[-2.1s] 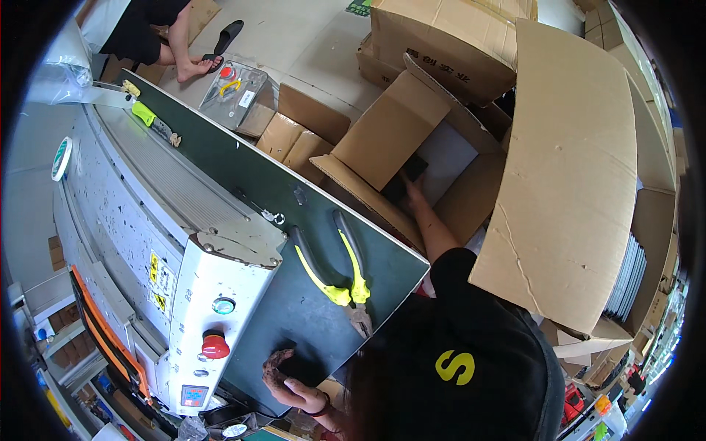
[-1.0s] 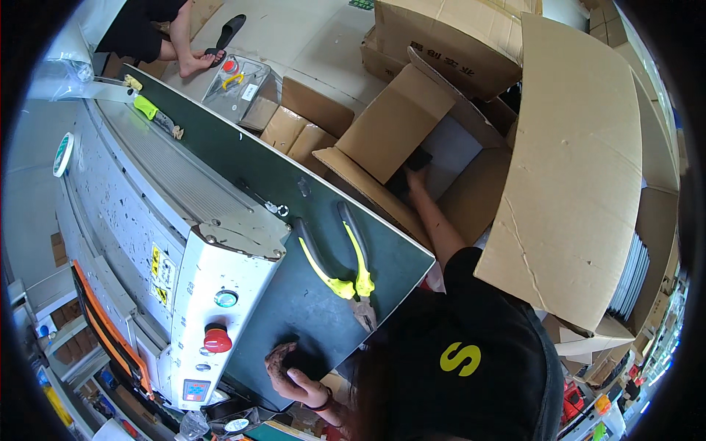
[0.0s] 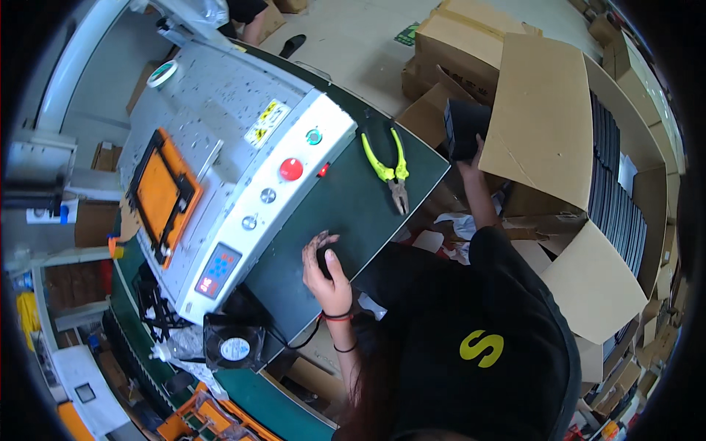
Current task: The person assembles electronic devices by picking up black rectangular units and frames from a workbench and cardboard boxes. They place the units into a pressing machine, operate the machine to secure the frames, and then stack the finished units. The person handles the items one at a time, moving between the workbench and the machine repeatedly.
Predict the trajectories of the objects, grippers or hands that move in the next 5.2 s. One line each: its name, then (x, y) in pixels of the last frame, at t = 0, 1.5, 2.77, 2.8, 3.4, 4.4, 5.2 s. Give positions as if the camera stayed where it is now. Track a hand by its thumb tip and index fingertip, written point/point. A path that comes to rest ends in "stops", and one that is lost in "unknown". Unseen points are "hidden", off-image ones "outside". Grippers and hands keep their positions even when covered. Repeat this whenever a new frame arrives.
stack of black back panels: (468, 130) (339, 283) (323, 243) (325, 242) (332, 244) (327, 240) (327, 240)
stack of black back panels: hidden hidden hidden hidden hidden (427, 179) (448, 161)
left hand: (325, 252)/(320, 236) (302, 297)/(294, 273) (299, 259)/(283, 240) (297, 261)/(283, 241) (367, 290)/(308, 267) unknown
right hand: (475, 136)/(467, 131) (366, 276)/(346, 292) (334, 219)/(327, 186) (334, 220)/(327, 187) (446, 165)/(444, 163) (426, 174)/(428, 173) (463, 173)/(471, 163)

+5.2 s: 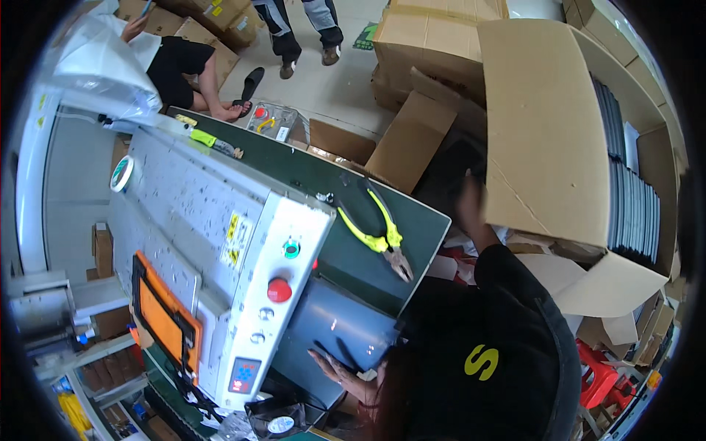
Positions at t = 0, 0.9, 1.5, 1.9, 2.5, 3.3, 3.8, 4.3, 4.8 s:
stack of black back panels: (450, 176) (420, 99) (358, 425) (357, 412) (350, 422) (368, 426) (367, 360) (343, 316) (342, 316)
left hand: (387, 356)/(327, 352) (391, 398)/(336, 386) (294, 440)/(296, 419) (339, 431)/(329, 401) outside/(332, 407) outside/(316, 424) (344, 403)/(320, 364) (328, 362)/(306, 336) (323, 359)/(308, 327)
right hand: (468, 187)/(476, 174) (451, 116)/(430, 108) (383, 431)/outside (415, 422)/(373, 436) (393, 402)/(365, 393) (375, 420)/(347, 385) (387, 362)/(374, 340) (350, 312)/(366, 294) (359, 300)/(357, 269)

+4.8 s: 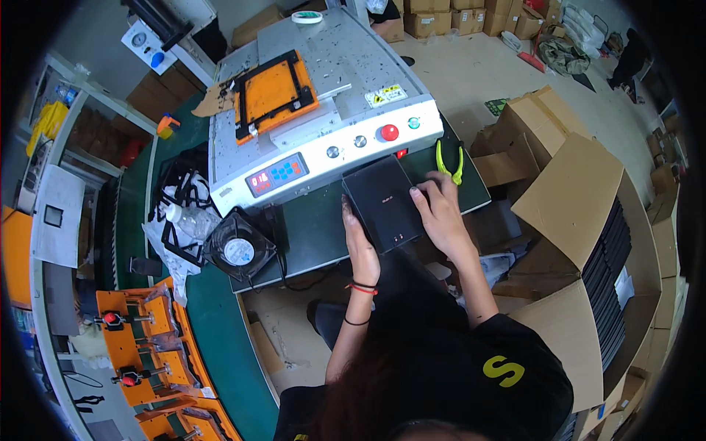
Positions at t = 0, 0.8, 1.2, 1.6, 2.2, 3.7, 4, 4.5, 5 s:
black rectangular plastic frame: (271, 93) (271, 93) (271, 93) (271, 93) (271, 93) (182, 141) (178, 287) (193, 306) (195, 314)
black rectangular plastic frame: hidden hidden hidden hidden hidden (294, 52) (266, 90) (262, 89) (271, 94)
left hand: (348, 218)/(347, 198) (351, 218)/(344, 192) (320, 212)/(334, 192) (330, 215)/(309, 186) (266, 146)/(214, 146) (149, 182)/(166, 151) (170, 336)/(163, 307) (189, 354)/(180, 326) unknown
right hand: (416, 191)/(421, 180) (399, 186)/(396, 163) (639, 234)/(635, 229) (630, 271)/(625, 278) (634, 232)/(627, 221) (323, 37)/(319, 54) (285, 81)/(291, 64) (294, 97)/(289, 92) (300, 94)/(293, 85)

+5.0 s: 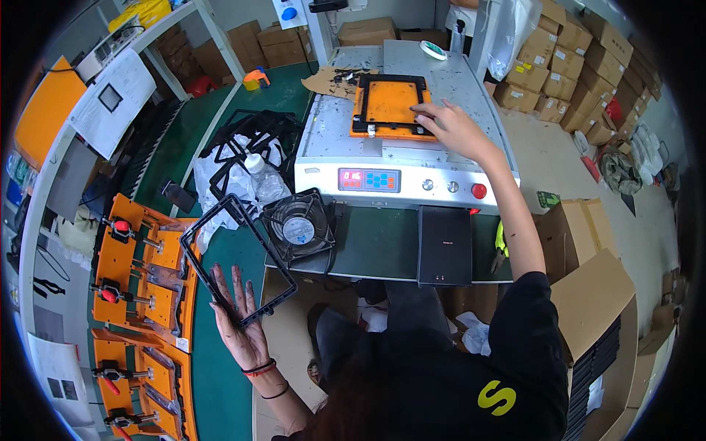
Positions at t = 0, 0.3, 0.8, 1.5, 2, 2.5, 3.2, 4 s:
black rectangular plastic frame: (226, 267) (222, 270) (209, 270) (208, 262) (208, 266) (208, 269) (208, 274) (348, 269)
small white wipe: hidden hidden (356, 75) (351, 43) (344, 46) (348, 42) (343, 79) hidden
right hand: (423, 120)/(418, 108) (403, 91)/(404, 85) (358, 74)/(360, 70) (352, 41)/(356, 43) (348, 44)/(348, 44) (350, 42)/(352, 42) (358, 59)/(360, 57) (481, 214)/(501, 196)

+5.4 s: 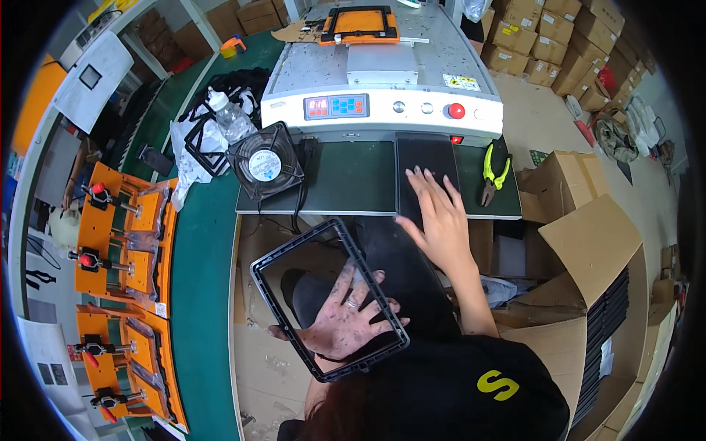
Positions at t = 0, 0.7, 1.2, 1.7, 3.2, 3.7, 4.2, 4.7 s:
black rectangular plastic frame: (330, 299) (305, 271) (320, 252) (325, 254) (233, 261) (209, 192) (213, 241) (218, 244)
black back panel with logo: (426, 171) (435, 178) (339, 248) (334, 252) (239, 262) (213, 192) (215, 241) (219, 244)
red-handled toggle clamp with orange press plate: (98, 192) (98, 192) (98, 192) (98, 192) (98, 192) (98, 192) (93, 176) (90, 179)
left hand: (270, 332)/(357, 263) (257, 308)/(320, 226) (292, 308)/(327, 236) (298, 305)/(334, 239) (224, 282)/(208, 271) (126, 209)/(97, 216) (80, 139)/(72, 131) (90, 151)/(88, 139)
right hand: (402, 215)/(416, 172) (458, 237)/(457, 213) (365, 301)/(352, 300) (362, 302)/(345, 301) (270, 259)/(252, 225) (245, 228)/(226, 217) (243, 271)/(231, 270) (244, 269)/(234, 271)

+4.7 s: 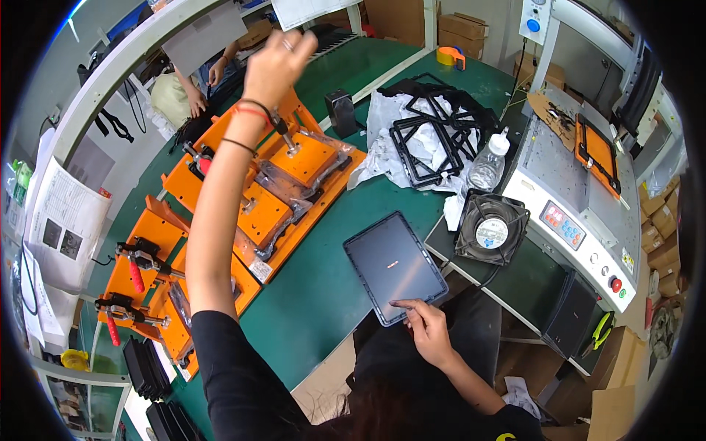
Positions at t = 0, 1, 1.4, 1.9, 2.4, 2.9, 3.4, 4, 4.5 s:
black rectangular plastic frame: (395, 267) (325, 176) (325, 175) (311, 184) (314, 182) (317, 181) (320, 179) hidden hidden
black back panel with logo: (395, 267) (325, 176) (325, 175) (311, 184) (314, 182) (317, 181) (320, 179) hidden hidden
red-handled toggle clamp with orange press plate: (270, 83) (255, 72) (243, 73) (243, 73) (243, 73) (243, 73) (246, 70) (273, 92) (283, 103)
assembled black tablet back cover: hidden hidden hidden hidden (314, 191) (340, 189) (376, 232) stops
left hand: (292, 52)/(300, 38) (276, 62)/(257, 64) (294, 49)/(267, 33) (284, 180)/(288, 169) (257, 165)/(287, 159) (263, 159)/(286, 154) (247, 43)/(224, 64) (300, 64)/(293, 74) (333, 214)/(307, 186)
right hand: (409, 309)/(396, 303) (320, 175)/(314, 180) (316, 174)/(318, 177) (323, 164)/(321, 166) (322, 166)/(320, 170) (360, 203)/(358, 210) (408, 262)/(415, 258) (405, 287)/(405, 283) (400, 270)/(402, 264)

